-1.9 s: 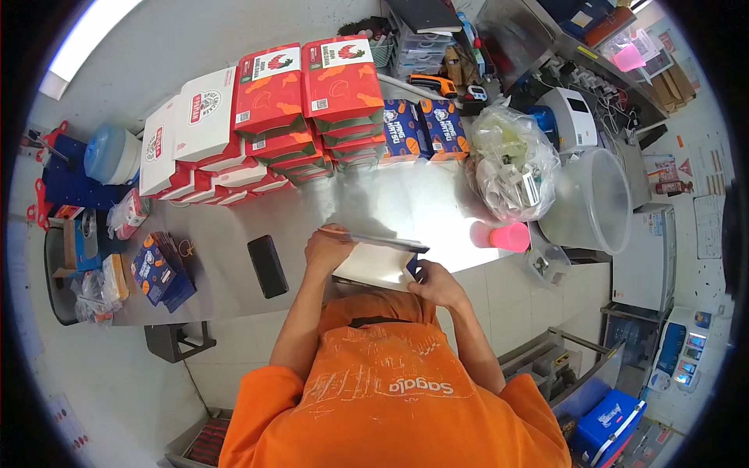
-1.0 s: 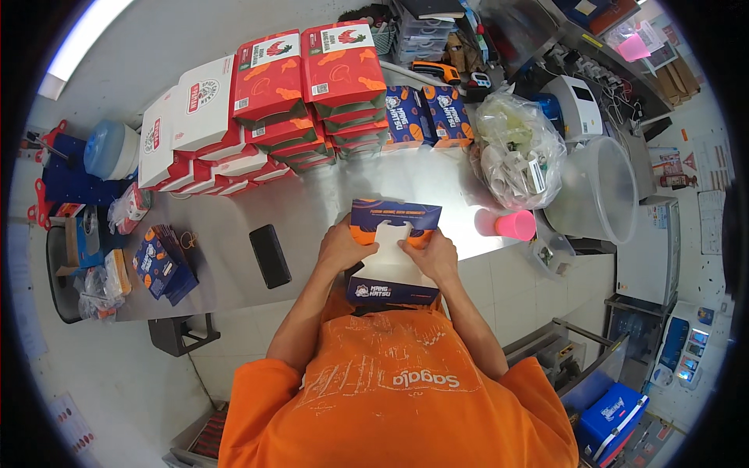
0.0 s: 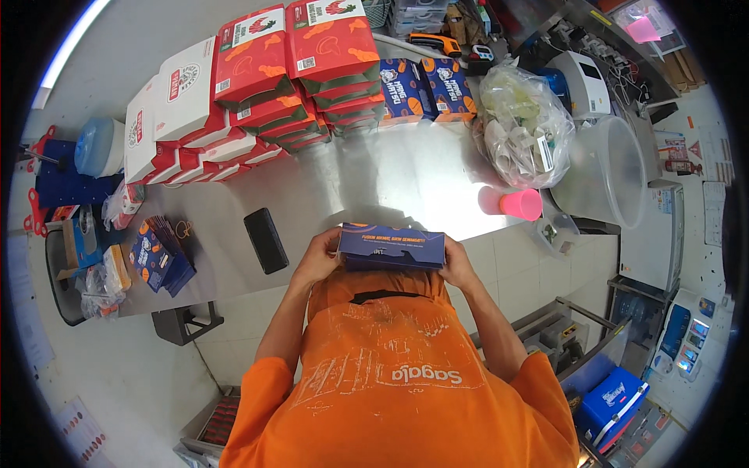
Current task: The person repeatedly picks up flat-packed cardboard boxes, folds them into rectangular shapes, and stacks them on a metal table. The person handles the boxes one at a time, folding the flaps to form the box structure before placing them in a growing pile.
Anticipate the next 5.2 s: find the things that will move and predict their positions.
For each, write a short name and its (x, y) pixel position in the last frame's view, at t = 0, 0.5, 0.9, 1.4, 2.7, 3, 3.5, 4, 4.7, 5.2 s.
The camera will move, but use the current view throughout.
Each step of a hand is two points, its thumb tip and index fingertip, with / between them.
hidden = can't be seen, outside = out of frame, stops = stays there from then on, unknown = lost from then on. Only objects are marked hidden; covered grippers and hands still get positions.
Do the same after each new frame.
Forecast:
blue and orange cardboard box: (392, 247) (394, 213) (407, 228) (401, 210) (385, 174) (400, 202) (402, 260) (388, 291) (374, 287) (385, 259)
left hand: (350, 253)/(354, 234) (356, 212)/(357, 195) (393, 229)/(367, 177) (388, 188)/(369, 162) (374, 137)/(358, 124) (397, 199)/(354, 149) (396, 281)/(348, 199) (403, 311)/(359, 207) (404, 313)/(354, 207) (385, 313)/(351, 198)
right hand: (427, 259)/(423, 238) (416, 245)/(427, 221) (404, 268)/(412, 198) (418, 205)/(403, 204) (418, 259)/(395, 250) (385, 281)/(395, 209) (390, 327)/(369, 284) (453, 269)/(461, 208) (391, 204)/(415, 201) (400, 330)/(394, 246)

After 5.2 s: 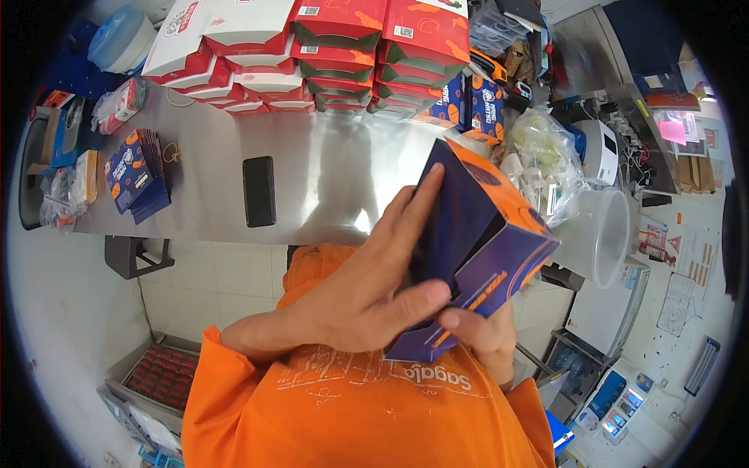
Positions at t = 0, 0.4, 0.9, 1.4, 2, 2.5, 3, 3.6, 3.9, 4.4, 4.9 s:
blue and orange cardboard box: (474, 246) (424, 206) (424, 257) (444, 269) (446, 278) (454, 279) (514, 143) (454, 83) (456, 99) stops
left hand: (448, 298)/(426, 176) (409, 281)/(417, 207) (346, 298)/(396, 206) (362, 296)/(381, 229) (385, 293)/(408, 253) (408, 284)/(411, 259) (365, 156)/(357, 123) (345, 199)/(346, 184) (326, 192)/(326, 177) (149, 168)/(113, 195) (133, 185)/(127, 173)
right hand: (439, 319)/(443, 236) (388, 283)/(458, 168) (378, 312)/(368, 251) (463, 304)/(477, 245) (467, 301)/(473, 271) (469, 291)/(465, 271) (526, 178)/(518, 175) (457, 110)/(459, 112) (486, 108)/(482, 113) (395, 211)/(390, 213) (283, 197)/(278, 197)

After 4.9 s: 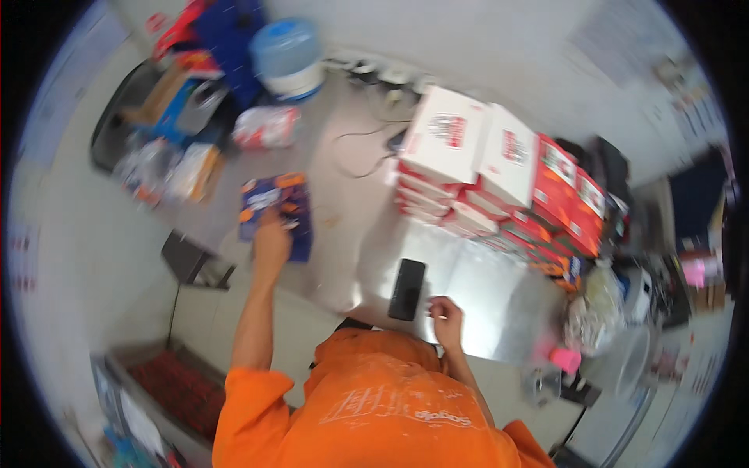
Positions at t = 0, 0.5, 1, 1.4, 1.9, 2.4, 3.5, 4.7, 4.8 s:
blue and orange cardboard box: (274, 207) (393, 308) (496, 350) (534, 388) (556, 389) (532, 395) (516, 395) (502, 420) (502, 419)
left hand: (276, 223)/(273, 207) (372, 253)/(372, 231) (461, 319)/(471, 285) (530, 374)/(547, 329) (528, 405)/(553, 350) (506, 376)/(521, 354) (494, 365)/(498, 344) (467, 380)/(481, 375) (470, 379)/(485, 372)
right hand: (435, 304)/(429, 302) (371, 330)/(361, 324) (504, 344)/(517, 320) (522, 381)/(540, 375) (539, 384)/(528, 389) (520, 402)/(530, 390) (511, 402)/(524, 385) (493, 444)/(503, 400) (490, 442)/(500, 397)

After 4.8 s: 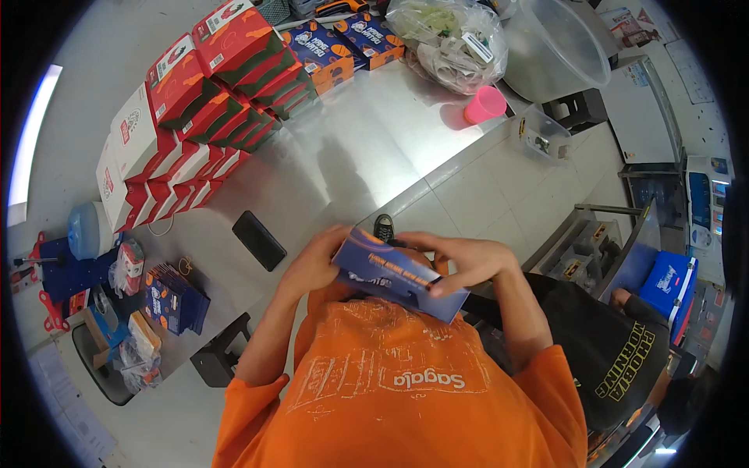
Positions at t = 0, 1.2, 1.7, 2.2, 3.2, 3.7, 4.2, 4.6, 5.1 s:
blue and orange cardboard box: (400, 276) (413, 243) (403, 267) (395, 247) (386, 300) (358, 318) (306, 279) (356, 13) (363, 21)
left hand: (352, 255)/(360, 232) (417, 217)/(383, 175) (434, 247)/(401, 182) (422, 282)/(380, 169) (341, 313)/(342, 281) (305, 258)/(307, 253) (288, 249)/(286, 262) (268, 141)/(274, 137) (333, 152)/(335, 149)
right hand: (442, 301)/(409, 237) (423, 257)/(422, 218) (431, 245)/(448, 186) (412, 305)/(410, 236) (417, 307)/(419, 278) (375, 294)/(376, 283) (352, 268)/(355, 254) (401, 37)/(403, 40) (385, 42)/(398, 47)

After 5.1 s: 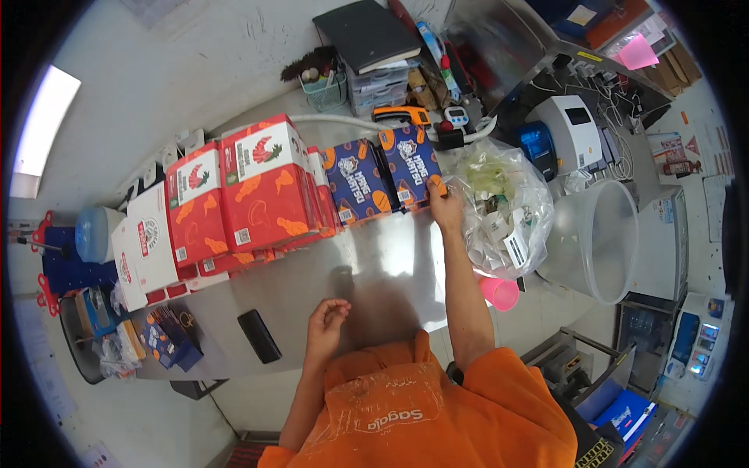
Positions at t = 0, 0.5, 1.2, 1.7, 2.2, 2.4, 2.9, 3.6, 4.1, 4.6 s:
blue and orange cardboard box: (412, 165) (406, 169) (399, 176) stops
blue and orange cardboard box: (166, 342) (166, 342) (166, 342) (176, 331) (202, 340) (235, 382) (293, 367) (344, 340) (346, 302) (351, 283)
left hand: (342, 309)/(345, 305) (341, 312)/(344, 308) (194, 354)/(184, 357) (180, 341)/(167, 351) (190, 358)/(189, 350) (201, 362)/(209, 351) (273, 362)/(280, 335) (317, 371)/(306, 324) (319, 309)/(271, 299) (318, 304)/(293, 302)
right hand: (427, 181)/(439, 184) (434, 178)/(434, 182) (327, 325)/(327, 322) (230, 349)/(231, 339) (205, 334)/(206, 326) (245, 399)/(238, 376) (296, 398)/(312, 368) (364, 322)/(373, 291) (366, 311)/(395, 283) (376, 299)/(406, 273)

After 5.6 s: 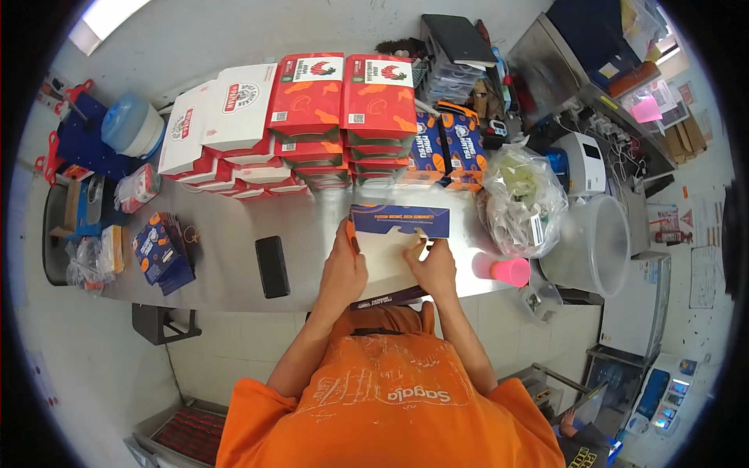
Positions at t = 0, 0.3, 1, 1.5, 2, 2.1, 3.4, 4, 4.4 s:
blue and orange cardboard box: (396, 254) (391, 254) (369, 296) (372, 287) (403, 263) (402, 258) (386, 285) (408, 276) (361, 272)
left hand: (356, 252)/(353, 226) (350, 246)/(344, 233) (343, 295)/(338, 285) (345, 272)/(347, 250) (392, 260)/(359, 206) (392, 264)/(360, 201) (378, 253)/(357, 232) (407, 312)/(369, 233) (358, 320)/(362, 254)
right hand: (403, 253)/(425, 239) (420, 246)/(426, 233) (402, 306)/(407, 291) (396, 307)/(402, 285) (391, 291)/(396, 256) (387, 295)/(390, 260) (376, 317)/(381, 285) (398, 324)/(397, 280) (363, 328)/(399, 230)

